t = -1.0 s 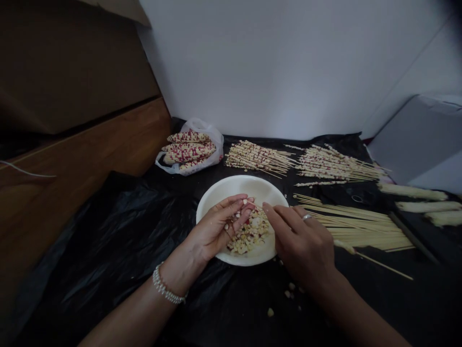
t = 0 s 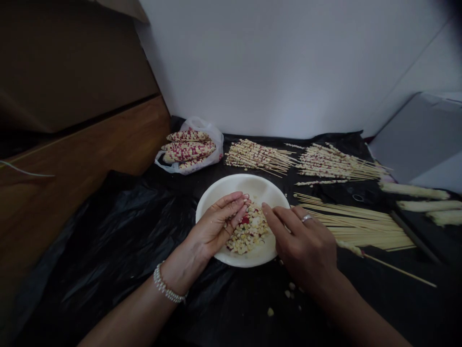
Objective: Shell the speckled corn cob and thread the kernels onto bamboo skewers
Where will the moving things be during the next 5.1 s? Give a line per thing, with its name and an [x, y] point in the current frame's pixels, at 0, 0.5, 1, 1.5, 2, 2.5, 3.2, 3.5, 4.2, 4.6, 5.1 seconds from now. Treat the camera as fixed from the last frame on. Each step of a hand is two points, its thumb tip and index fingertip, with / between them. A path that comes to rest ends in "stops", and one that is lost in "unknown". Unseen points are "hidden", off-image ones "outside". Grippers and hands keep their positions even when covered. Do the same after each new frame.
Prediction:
bamboo skewer with corn kernels: [345, 246] [335, 250] [333, 250] [326, 248] [331, 243] [333, 244] [330, 247] [333, 247] [333, 249] [330, 250] [329, 250]
left hand: [242, 204]/[240, 194] [245, 206]/[243, 197] [246, 206]/[244, 198] [249, 207]/[248, 200] [245, 205]/[249, 197] [244, 204]/[246, 195] [245, 204]/[245, 195] [241, 200]/[243, 195] [243, 203]/[245, 197] [246, 205]/[248, 199] [248, 206]/[252, 199]
right hand: [278, 222]/[264, 206] [274, 224]/[261, 206] [273, 222]/[261, 207] [263, 218]/[258, 205] [270, 219]/[262, 206] stops

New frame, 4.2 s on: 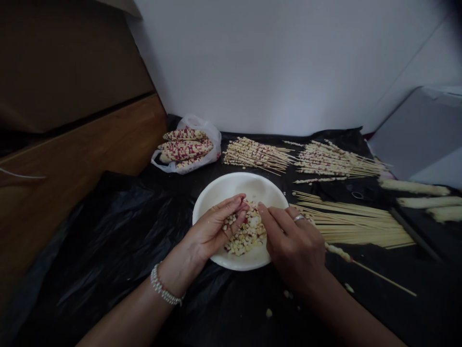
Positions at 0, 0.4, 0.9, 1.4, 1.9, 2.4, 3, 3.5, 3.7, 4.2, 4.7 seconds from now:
left hand: [240, 202]/[242, 196] [243, 204]/[245, 198] [245, 205]/[249, 199] [244, 214]/[247, 195] [238, 202]/[242, 193] [239, 203]/[244, 194] [238, 203]/[241, 195] [238, 203]/[240, 196] [239, 203]/[242, 197] [242, 205]/[245, 199] [238, 223]/[246, 195]

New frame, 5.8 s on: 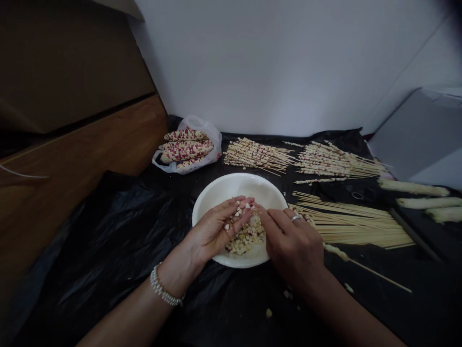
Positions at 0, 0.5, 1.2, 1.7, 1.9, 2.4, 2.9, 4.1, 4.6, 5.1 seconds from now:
left hand: [240, 205]/[244, 197] [240, 204]/[243, 195] [242, 204]/[243, 198] [239, 210]/[246, 193] [241, 217]/[245, 192] [225, 190]/[250, 195] [228, 192]/[252, 196] [228, 192]/[251, 196] [229, 193]/[246, 194] [237, 202]/[241, 195]
right hand: [268, 222]/[257, 206] [269, 221]/[259, 205] [269, 223]/[258, 206] [269, 221]/[259, 207] [269, 222]/[259, 207] [265, 224]/[253, 212] [262, 225]/[252, 212] [259, 227]/[254, 218] [267, 224]/[256, 211] [268, 216]/[261, 204]

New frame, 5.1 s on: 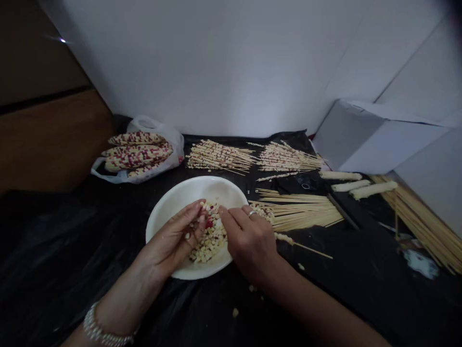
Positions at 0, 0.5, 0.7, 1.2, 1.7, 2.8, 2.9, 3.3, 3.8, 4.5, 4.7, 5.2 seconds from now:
bamboo skewer with corn kernels: [281, 237] [279, 242] [280, 241] [279, 247] [276, 249] [249, 228] [247, 228] [235, 228] [251, 210] hidden hidden hidden
bamboo skewer with corn kernels: hidden hidden hidden hidden hidden hidden hidden hidden hidden [206, 242] [230, 229] [242, 214]
handful of corn kernels: [195, 226] [190, 229] [191, 230] [193, 230] [192, 232] [179, 218] [179, 219] [183, 221] [187, 225] [204, 224] hidden hidden
left hand: [197, 210]/[199, 202] [201, 213]/[200, 207] [201, 213]/[199, 206] [203, 215]/[202, 210] [203, 216]/[202, 211] [177, 201]/[180, 195] [177, 201]/[179, 195] [183, 204]/[183, 198] [190, 205]/[192, 201] [179, 200]/[215, 202] [180, 199]/[207, 194] [223, 298]/[222, 259]
right hand: [225, 221]/[219, 209] [230, 226]/[217, 213] [228, 225]/[218, 211] [231, 228]/[217, 214] [228, 228]/[215, 215] [251, 234]/[261, 236] [248, 233]/[257, 243] [235, 234]/[239, 247] [250, 217]/[252, 209] [207, 241]/[199, 235] [225, 226]/[215, 211] [239, 212]/[234, 200]

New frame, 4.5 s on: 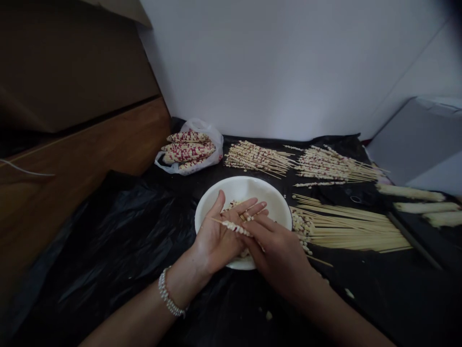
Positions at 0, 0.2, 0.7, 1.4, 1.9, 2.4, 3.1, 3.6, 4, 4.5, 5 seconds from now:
bamboo skewer with corn kernels: [249, 233] [270, 226] [283, 215] [283, 215] [309, 232] [320, 238] [318, 238] [330, 249] [336, 250] stops
left hand: [227, 191]/[257, 198] [231, 189]/[252, 189] [267, 288]/[262, 253] [246, 202]/[240, 222] [237, 210]/[245, 197] [241, 212]/[244, 195] [236, 200]/[237, 196] stops
right hand: [251, 232]/[242, 226] [266, 222]/[257, 207] [280, 212]/[275, 199] [277, 211]/[276, 199] [274, 215]/[269, 202] [273, 218]/[269, 205] [271, 221]/[263, 204] stops

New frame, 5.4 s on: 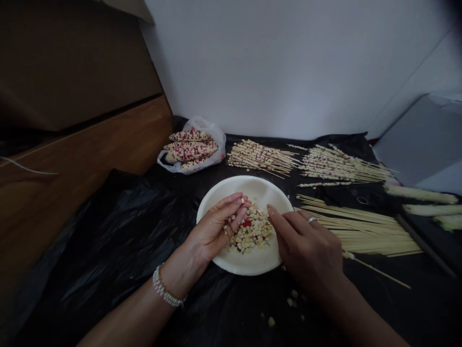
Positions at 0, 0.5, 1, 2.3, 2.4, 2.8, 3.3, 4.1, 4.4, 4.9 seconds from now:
bamboo skewer with corn kernels: [346, 254] [345, 259] [341, 261] [343, 257] [344, 257] [344, 259] [338, 263] [342, 261] stops
left hand: [241, 204]/[239, 195] [244, 204]/[246, 197] [250, 208]/[250, 203] [240, 206]/[238, 189] [241, 206]/[239, 189] [243, 207]/[241, 190] [248, 208]/[249, 197] [246, 208]/[249, 200] stops

